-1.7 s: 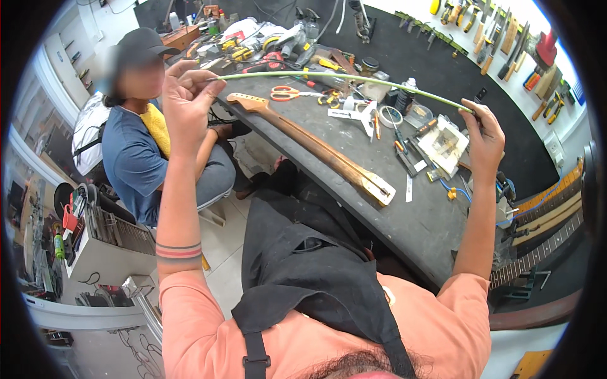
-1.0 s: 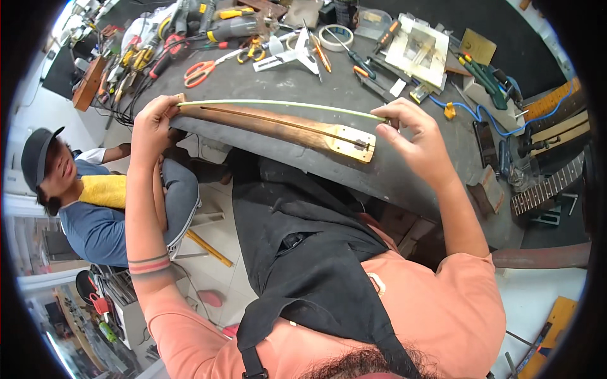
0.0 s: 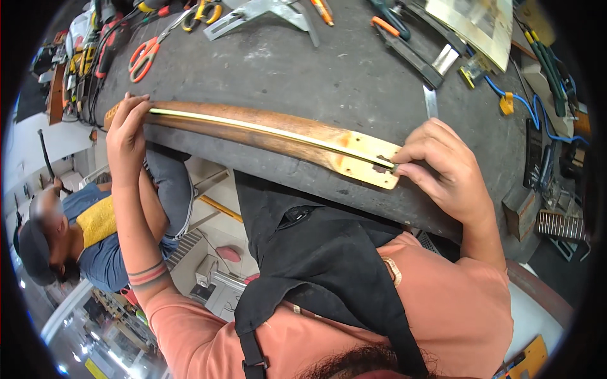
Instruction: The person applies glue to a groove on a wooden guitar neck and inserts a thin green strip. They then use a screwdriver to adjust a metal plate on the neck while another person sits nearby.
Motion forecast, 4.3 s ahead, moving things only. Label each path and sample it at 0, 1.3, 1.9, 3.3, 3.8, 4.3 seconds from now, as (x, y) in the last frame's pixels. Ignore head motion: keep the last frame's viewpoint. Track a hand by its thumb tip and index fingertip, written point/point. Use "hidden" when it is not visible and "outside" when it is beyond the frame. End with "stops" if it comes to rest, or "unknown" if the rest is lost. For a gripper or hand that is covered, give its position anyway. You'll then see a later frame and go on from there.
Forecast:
thin green rod: (270, 131) (231, 178) (230, 160) (212, 88) (246, 79) (257, 106)
left hand: (138, 116)/(148, 102) (160, 213)/(152, 210) (140, 207)/(134, 203) (133, 146)/(118, 166) (137, 148)/(122, 164) (170, 166)/(156, 166)
right hand: (401, 171)/(407, 160) (426, 119)/(443, 122) (475, 105)/(481, 98) (544, 82)/(554, 78) (556, 79)/(563, 78) (517, 63)/(535, 60)

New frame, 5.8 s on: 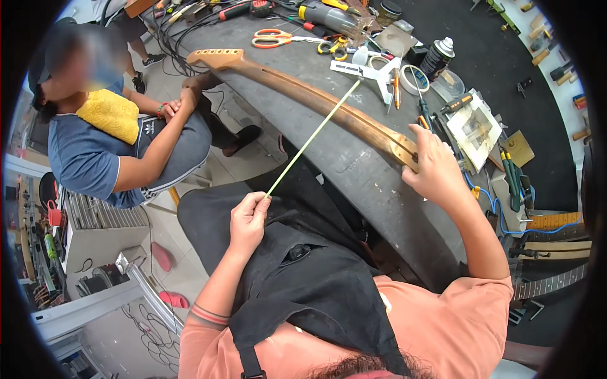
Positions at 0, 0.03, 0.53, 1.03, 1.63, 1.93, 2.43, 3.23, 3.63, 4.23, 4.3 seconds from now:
thin green rod: (314, 135) (315, 135) (304, 183) (305, 188) (321, 174) (336, 165) (324, 158) (329, 158) (331, 155) (336, 140) (337, 142)
wooden guitar neck: (316, 99) (317, 97) (294, 91) (285, 90) (291, 95) (299, 94) stops
left hand: (267, 199)/(269, 200) (267, 201)/(268, 202) (254, 229)/(253, 227) (259, 223)/(259, 222) (274, 210)/(274, 210) (277, 210)/(278, 210) (280, 203)/(281, 201) (289, 198)/(279, 208) (292, 197)/(282, 207) (297, 186)/(286, 198) (297, 186)/(286, 197)
right hand: (411, 165)/(417, 128) (411, 163)/(417, 128) (302, 93)/(295, 84) (297, 107)/(295, 100) (302, 86)/(304, 81) (318, 44)/(324, 44) (348, 69)/(371, 87) (353, 66)/(368, 84) (350, 61)/(366, 79) (357, 46)/(375, 66) (358, 46)/(376, 66)

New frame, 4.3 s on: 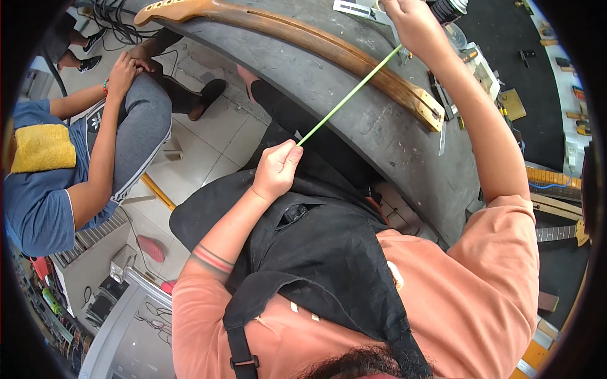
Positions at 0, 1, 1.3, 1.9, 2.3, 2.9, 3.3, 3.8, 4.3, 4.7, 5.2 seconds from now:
thin green rod: (350, 94) (355, 81) (355, 78) (351, 80) (350, 82) (350, 80) (347, 78) (349, 80) (348, 80) (354, 76) (362, 68)
left hand: (300, 147)/(288, 161) (305, 145)/(301, 150) (306, 144)/(298, 149) (299, 150)/(294, 152) stops
right hand: outside/(390, 10) outside outside outside outside outside outside outside outside outside outside

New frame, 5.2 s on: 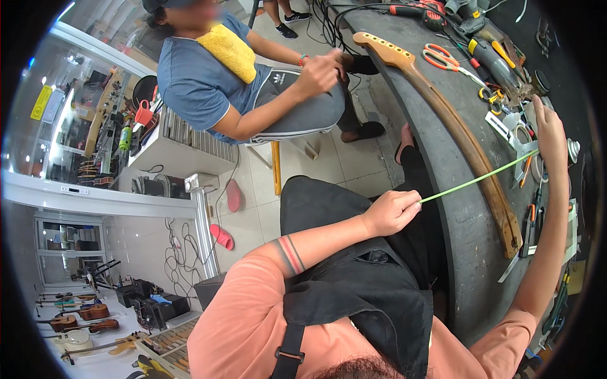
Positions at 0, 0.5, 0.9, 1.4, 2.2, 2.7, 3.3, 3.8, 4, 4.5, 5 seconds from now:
thin green rod: (482, 177) (481, 181) (481, 182) (483, 181) (471, 176) (474, 180) (474, 162) (469, 127) (463, 127) (462, 139) (454, 183)
left hand: (419, 205)/(415, 207) (422, 207)/(410, 211) (422, 207)/(409, 210) (420, 208)/(410, 212) (408, 205)/(397, 209) (409, 207)/(397, 211) (390, 202)/(376, 210) (332, 131)/(350, 124) (314, 123)/(340, 108) (343, 139)/(354, 135) (384, 206)/(383, 206)
right hand: (535, 98)/(538, 104) (539, 104)/(539, 105) (540, 106)/(540, 109) (540, 104)/(539, 109) (526, 100)/(524, 116) (523, 95)/(523, 113) (541, 128)/(529, 118) (565, 156)/(561, 139) (566, 166)/(564, 147) (559, 160)/(557, 139) (506, 125)/(506, 143)

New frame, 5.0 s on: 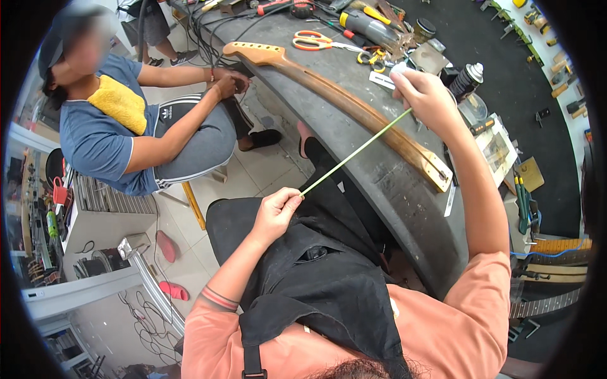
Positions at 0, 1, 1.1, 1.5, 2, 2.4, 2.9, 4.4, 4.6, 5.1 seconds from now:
thin green rod: (358, 150) (350, 171) (350, 171) (351, 170) (364, 139) (365, 135) (366, 138) (362, 97) (362, 97) (181, 2)
left hand: (299, 198)/(299, 199) (300, 206)/(298, 209) (302, 206)/(300, 208) (303, 206)/(301, 208) (306, 190)/(305, 194) (321, 180)/(320, 184) (321, 183)/(320, 186) (290, 154)/(287, 155) (261, 138)/(260, 134) (53, 136)/(62, 127)
right hand: (393, 76)/(400, 93) (362, 82)/(377, 91) (361, 81)/(375, 89) (362, 79)/(372, 88) (393, 43)/(399, 65) (385, 52)/(395, 58) (388, 54)/(392, 62) (445, 37)/(439, 47) (472, 73)/(462, 67) (483, 25)/(463, 3)

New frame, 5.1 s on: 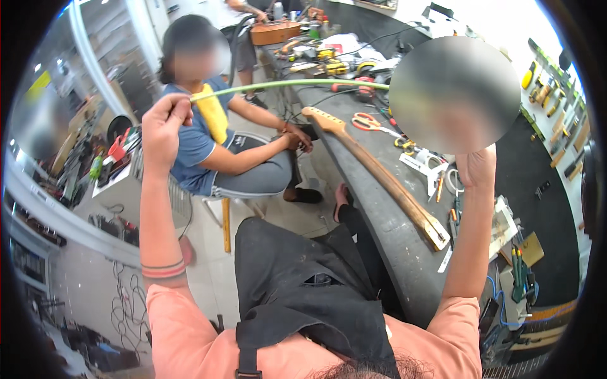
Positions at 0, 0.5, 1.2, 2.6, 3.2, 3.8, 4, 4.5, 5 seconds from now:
thin green rod: (308, 81) (287, 91) (278, 81) (327, 102) (357, 169) (396, 188) (400, 194) (410, 192) (410, 198)
left hand: (187, 102)/(194, 101) (130, 127)/(130, 118) (123, 120)/(119, 111) (195, 132)/(199, 124) (297, 236)/(300, 236) (331, 233)/(333, 227) (343, 233)/(343, 230) (360, 229)/(355, 231) (356, 233)/(350, 234)
right hand: (465, 114)/(456, 100) (439, 113)/(437, 103) (428, 104)/(429, 96) (447, 113)/(449, 104) (415, 112)/(403, 132) (438, 128)/(447, 140) (442, 139)/(449, 142) (443, 124)/(453, 138) (450, 132)/(455, 133)

